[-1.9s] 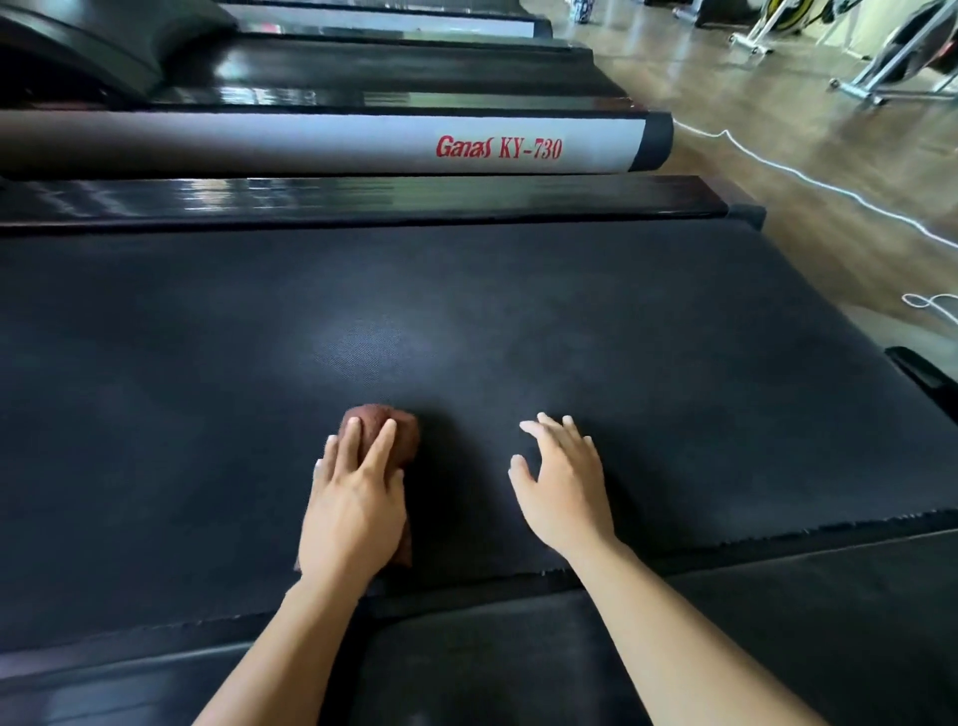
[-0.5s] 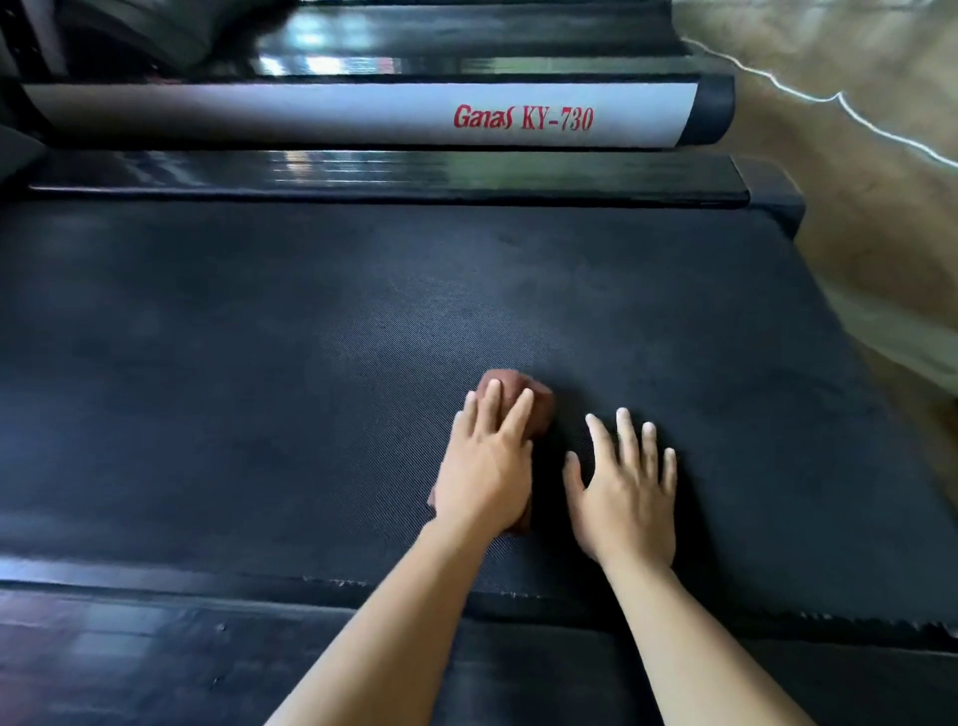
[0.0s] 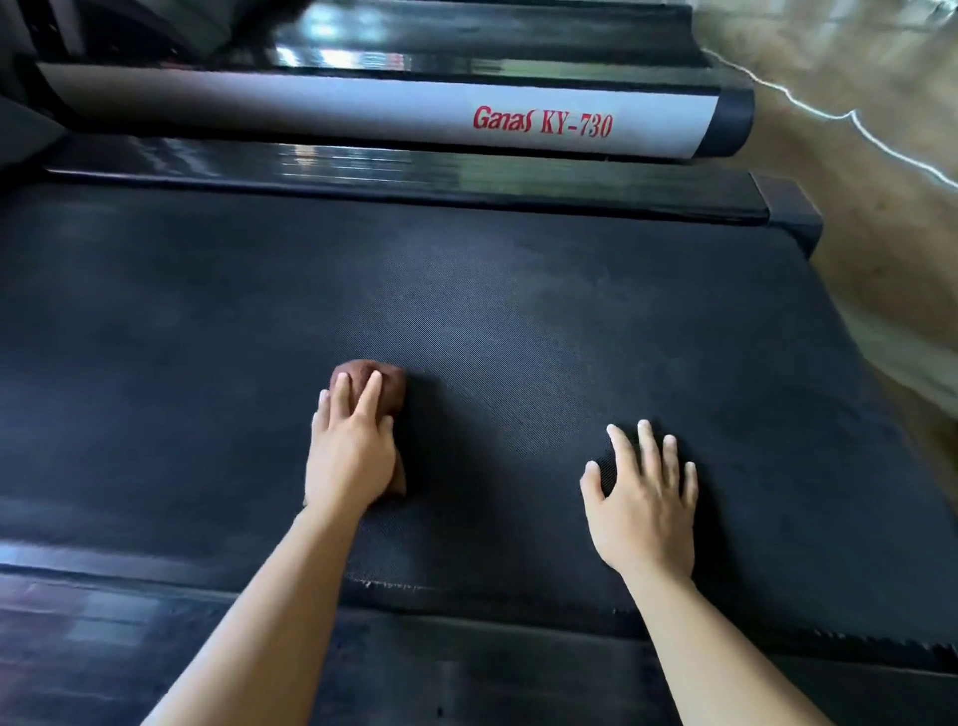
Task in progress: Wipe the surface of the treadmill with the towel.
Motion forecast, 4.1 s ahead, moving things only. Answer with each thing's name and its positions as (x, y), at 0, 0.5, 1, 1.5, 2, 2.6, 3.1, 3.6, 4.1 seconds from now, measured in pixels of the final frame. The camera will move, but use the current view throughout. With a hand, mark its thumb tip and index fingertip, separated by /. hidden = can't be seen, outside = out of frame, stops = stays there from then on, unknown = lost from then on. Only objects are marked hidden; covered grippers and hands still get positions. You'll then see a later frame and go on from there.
reddish-brown folded towel: (370, 397) (480, 450) (401, 327) (478, 413) (453, 315) (421, 345) (533, 405) (480, 321) (375, 340)
left hand: (381, 419)/(371, 377) (480, 495)/(483, 446) (415, 344)/(405, 310) (474, 450)/(484, 409) (462, 336)/(458, 298) (426, 368)/(426, 327) (525, 445)/(540, 403) (487, 344)/(485, 306) (385, 357)/(377, 320)
right hand: (596, 467)/(619, 434) (596, 468)/(619, 434) (596, 466)/(619, 435) (596, 467)/(618, 432) (597, 467)/(618, 433) (597, 465)/(619, 432) (596, 468)/(619, 433) (595, 467)/(615, 432) (577, 391)/(600, 361)

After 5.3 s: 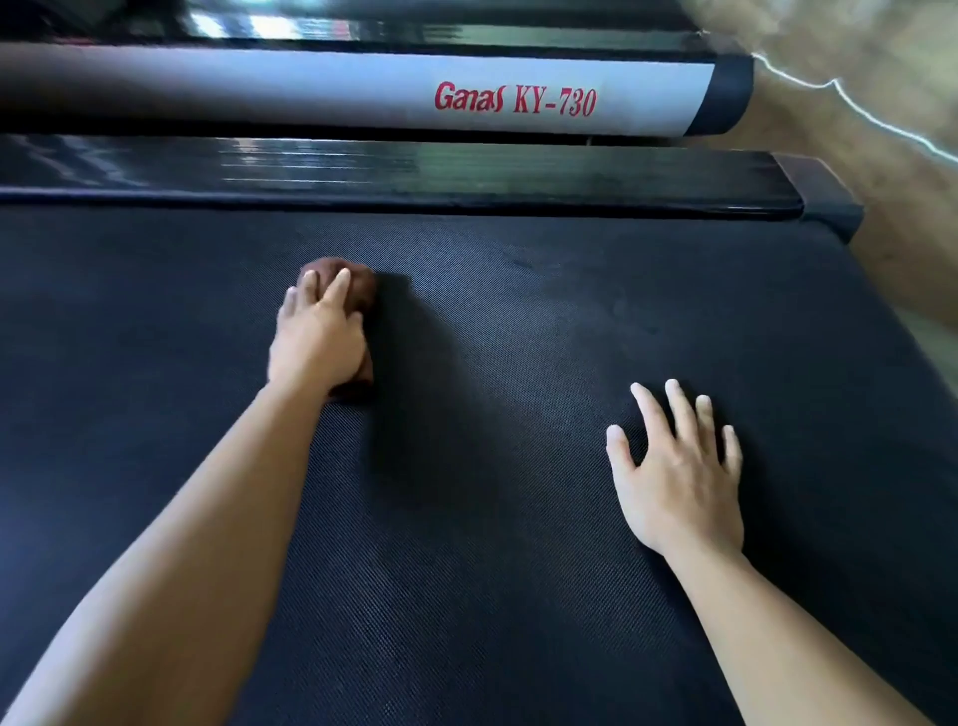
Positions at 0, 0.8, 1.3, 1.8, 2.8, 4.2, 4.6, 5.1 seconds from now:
reddish-brown folded towel: (338, 293) (349, 346) (498, 279) (336, 295) (445, 292) (588, 311) (505, 293) (490, 334)
left hand: (352, 313)/(338, 270) (356, 374)/(349, 324) (502, 303)/(508, 259) (344, 316)/(336, 272) (446, 315)/(449, 274) (582, 335)/(600, 291) (508, 312)/(511, 268) (488, 357)/(496, 309)

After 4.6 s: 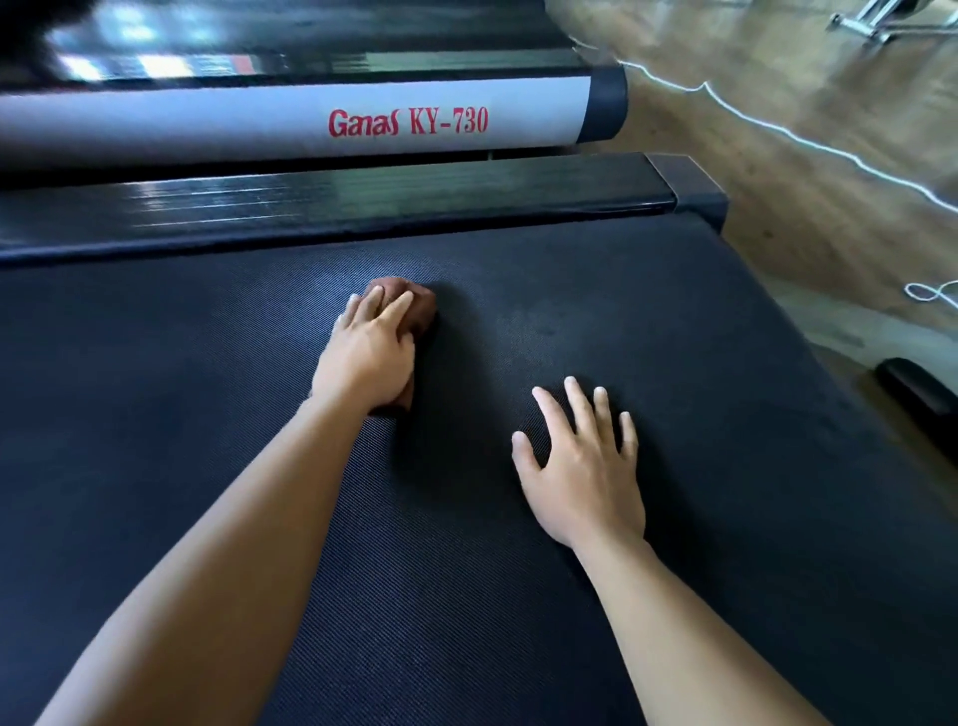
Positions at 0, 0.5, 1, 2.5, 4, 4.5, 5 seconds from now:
reddish-brown folded towel: (400, 313) (387, 356) (451, 300) (572, 265) (572, 377) (517, 411) (729, 500)
left hand: (405, 332)/(404, 287) (388, 380)/(390, 330) (462, 316)/(455, 275) (572, 284)/(582, 247) (577, 405)/(579, 353) (529, 437)/(524, 382) (730, 538)/(745, 475)
right hand: (521, 434)/(542, 387) (519, 434)/(541, 387) (637, 418)/(652, 386) (650, 415)/(669, 373) (661, 413)/(672, 376) (683, 439)/(692, 401) (789, 570)/(807, 518)

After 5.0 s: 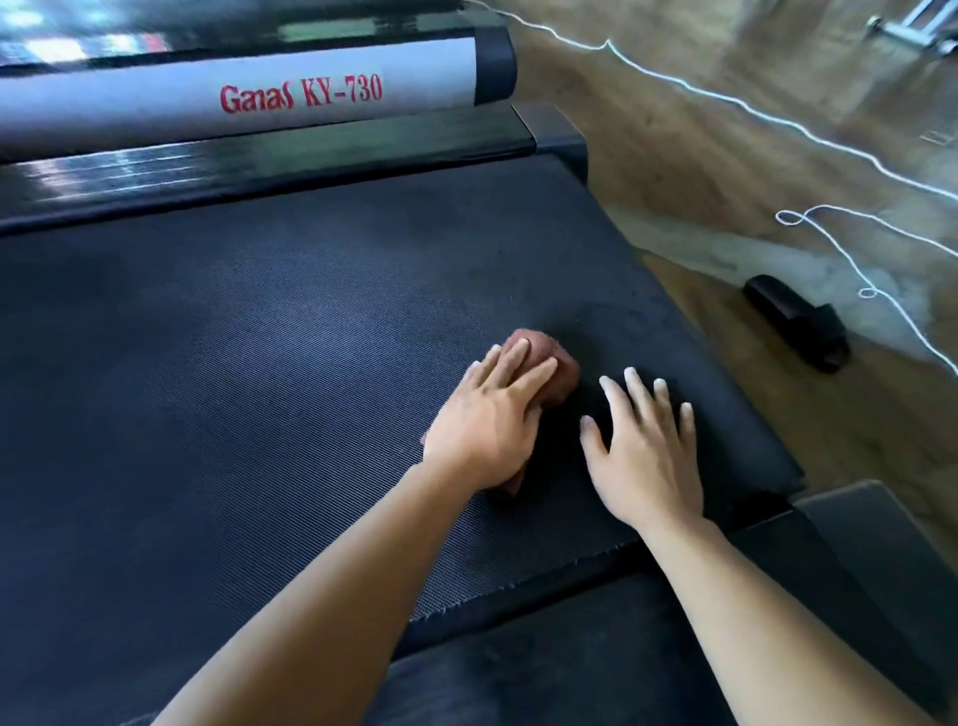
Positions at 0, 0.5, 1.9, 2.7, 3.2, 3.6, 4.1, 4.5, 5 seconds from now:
reddish-brown folded towel: (536, 374) (430, 338) (486, 446) (532, 433) (496, 405) (640, 407) (627, 366) (711, 407) (641, 353)
left hand: (535, 403)/(549, 354) (444, 364)/(436, 318) (467, 480)/(498, 435) (521, 469)/(547, 417) (489, 439)/(508, 386) (636, 434)/(658, 383) (618, 392)/(641, 346) (697, 435)/(732, 394) (636, 380)/(656, 334)
right hand: (588, 424)/(608, 386) (587, 421)/(610, 383) (591, 421)/(611, 381) (588, 423)/(610, 383) (595, 421)/(610, 385) (762, 490)/(778, 454) (758, 488)/(786, 449) (766, 486)/(797, 446) (768, 484)/(795, 448)

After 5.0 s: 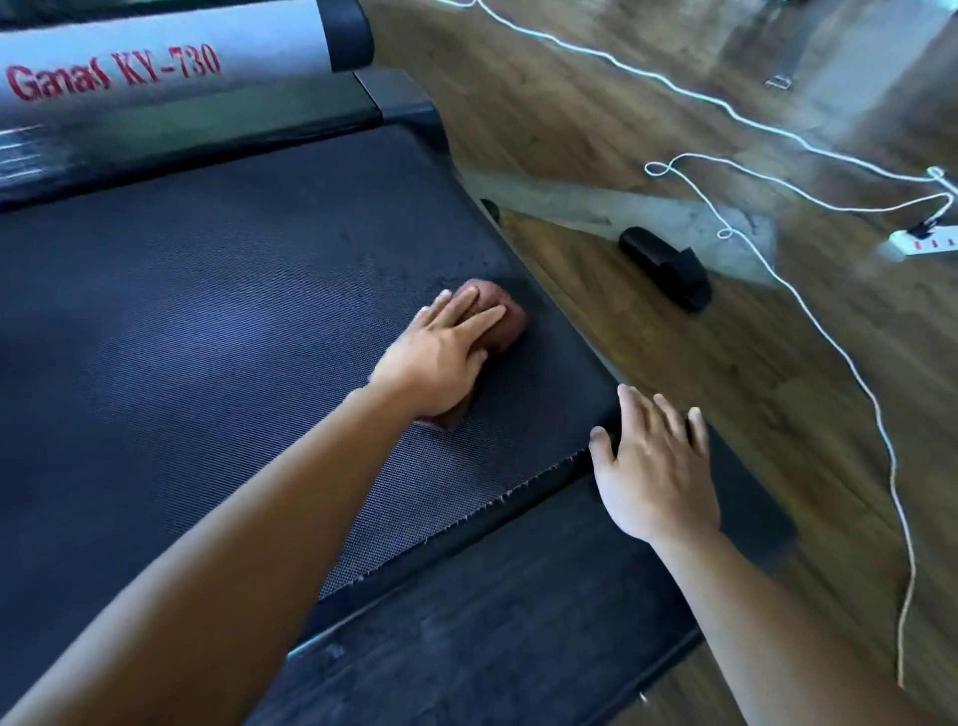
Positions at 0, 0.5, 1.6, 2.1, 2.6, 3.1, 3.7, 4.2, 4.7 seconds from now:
reddish-brown folded towel: (484, 322) (455, 424) (402, 339) (540, 416) (497, 265) (417, 363) (396, 379) (334, 296) (488, 253)
left hand: (481, 349)/(496, 301) (442, 464)/(468, 415) (409, 366)/(408, 314) (523, 449)/(557, 404) (497, 285)/(512, 246) (407, 399)/(424, 349) (395, 410)/(404, 356) (350, 317)/(335, 277) (490, 275)/(508, 239)
right hand: (601, 429)/(629, 391) (601, 428)/(629, 389) (602, 427)/(629, 388) (605, 433)/(628, 386) (609, 430)/(627, 393) (605, 430)/(626, 391) (596, 427)/(612, 381) (527, 363)/(547, 320) (523, 358)/(549, 322)

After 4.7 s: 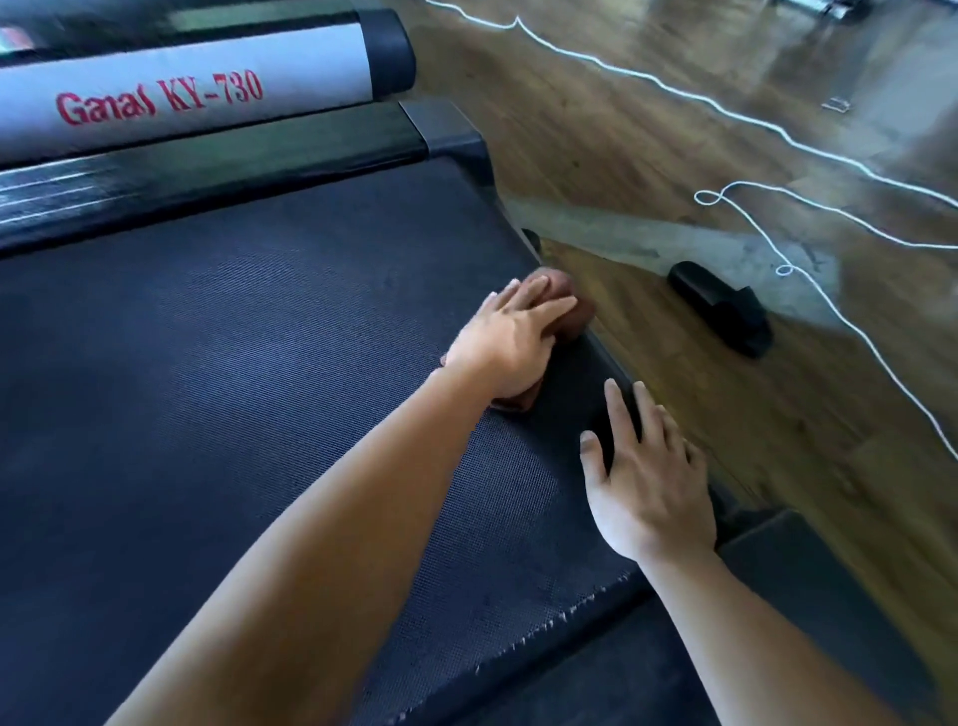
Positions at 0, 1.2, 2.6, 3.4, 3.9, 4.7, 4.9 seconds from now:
reddish-brown folded towel: (546, 310) (492, 334) (427, 340) (399, 184) (498, 224) (583, 403) (607, 460)
left hand: (548, 335)/(568, 295) (481, 362)/(504, 322) (429, 369)/(436, 321) (405, 203)/(401, 166) (495, 239)/(513, 204) (573, 432)/(602, 382) (595, 489)/(632, 441)
right hand: (588, 438)/(614, 392) (588, 435)/(620, 391) (565, 419)/(608, 381) (567, 411)/(598, 370) (567, 408)/(599, 364) (640, 480)/(656, 439) (665, 531)/(686, 492)

